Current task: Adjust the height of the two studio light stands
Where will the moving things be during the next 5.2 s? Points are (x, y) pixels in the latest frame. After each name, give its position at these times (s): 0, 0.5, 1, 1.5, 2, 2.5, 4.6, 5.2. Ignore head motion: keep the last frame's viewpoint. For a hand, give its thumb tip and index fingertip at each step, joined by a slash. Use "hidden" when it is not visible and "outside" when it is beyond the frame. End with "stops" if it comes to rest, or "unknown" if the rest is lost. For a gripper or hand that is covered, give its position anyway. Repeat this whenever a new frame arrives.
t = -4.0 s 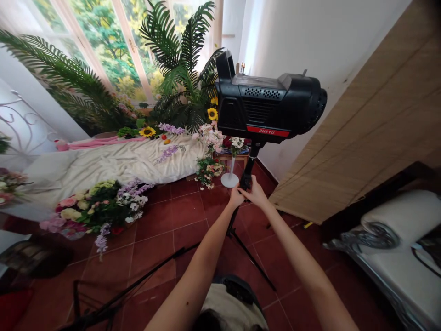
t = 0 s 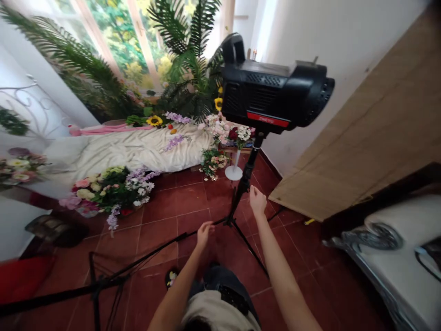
black dome lamp on tripod stand: (34, 303) (34, 303) (34, 303) outside outside outside outside outside
left hand: (212, 224)/(212, 223) outside/(118, 329) outside outside unknown

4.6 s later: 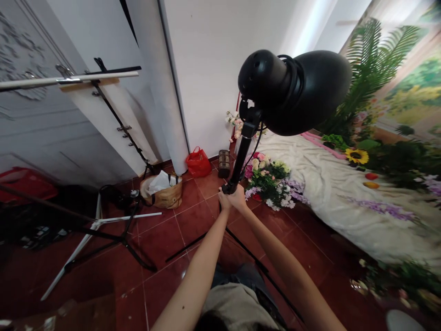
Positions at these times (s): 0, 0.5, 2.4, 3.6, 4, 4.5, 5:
right hand: (223, 191)/(227, 189) (224, 173)/(228, 174) (227, 150)/(237, 153) (239, 197)/(238, 185) (243, 187)/(239, 183) (240, 183)/(239, 182) unknown

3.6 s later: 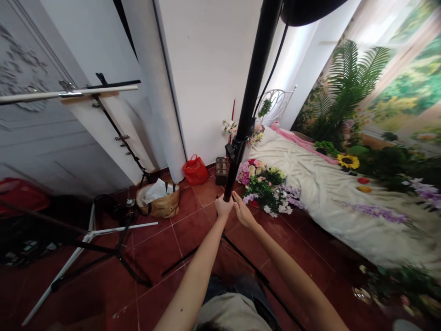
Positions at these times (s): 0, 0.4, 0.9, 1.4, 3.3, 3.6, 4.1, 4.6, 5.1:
black dome lamp on tripod stand: (228, 192) (231, 192) (228, 189) (227, 190) (223, 200) (232, 212) (268, 234) hidden hidden
left hand: (231, 196)/(230, 198) (230, 196)/(230, 193) (230, 197)/(230, 195) (231, 197)/(230, 197) (233, 201)/(229, 201) (234, 202)/(230, 202) (237, 219)/(229, 214) outside unknown
right hand: (235, 203)/(234, 192) (239, 193)/(235, 190) (236, 189)/(235, 189) unknown

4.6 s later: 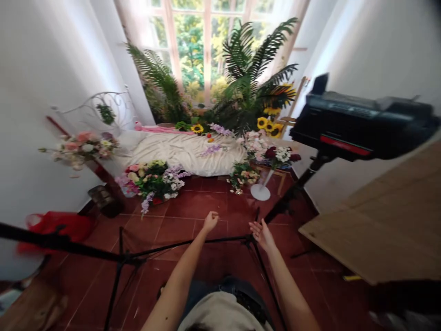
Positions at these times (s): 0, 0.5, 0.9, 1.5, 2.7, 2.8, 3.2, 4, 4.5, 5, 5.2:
black ZHEYU studio light on tripod stand: (283, 202) (283, 192) (280, 194) (280, 193) (283, 195) (281, 195) (282, 196) (288, 187) (287, 187) stops
left hand: (218, 217)/(218, 215) (302, 197)/(295, 196) (302, 199)/(295, 198) (302, 198)/(295, 198) (296, 201)/(294, 194) (297, 202)/(295, 194) (295, 202)/(294, 191) (307, 191)/(301, 195) (302, 192)/(296, 196) stops
right hand: (261, 220)/(256, 223) (298, 208)/(298, 209) (297, 207)/(297, 207) (295, 210)/(297, 211) (284, 190)/(284, 191) (284, 193)/(284, 192) (286, 185)/(288, 190) (316, 146)/(314, 155) (310, 168)/(316, 162) (301, 207)/(304, 207) (300, 209)/(299, 210)

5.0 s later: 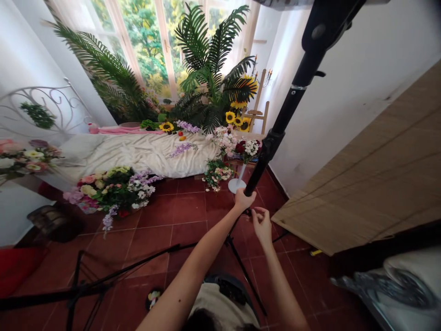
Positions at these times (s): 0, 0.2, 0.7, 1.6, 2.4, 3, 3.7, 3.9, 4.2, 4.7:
right hand: (252, 212)/(257, 210) (253, 213)/(253, 213) (251, 212)/(252, 218) (257, 213)/(250, 222) (253, 213)/(256, 212) (254, 211)/(258, 210) (254, 212)/(254, 214) stops

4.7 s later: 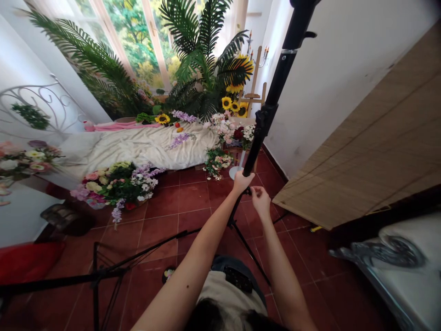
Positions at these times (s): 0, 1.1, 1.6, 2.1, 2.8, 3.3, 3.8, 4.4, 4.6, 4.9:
black dome lamp on tripod stand: (34, 285) (34, 285) (34, 285) (34, 285) outside outside outside outside outside outside
left hand: (253, 174)/(250, 178) (205, 244)/(205, 246) outside outside outside outside outside outside outside outside
right hand: (252, 187)/(253, 190) (227, 203)/(228, 204) (141, 283)/(151, 280) (63, 323)/(88, 311) outside outside outside outside outside unknown

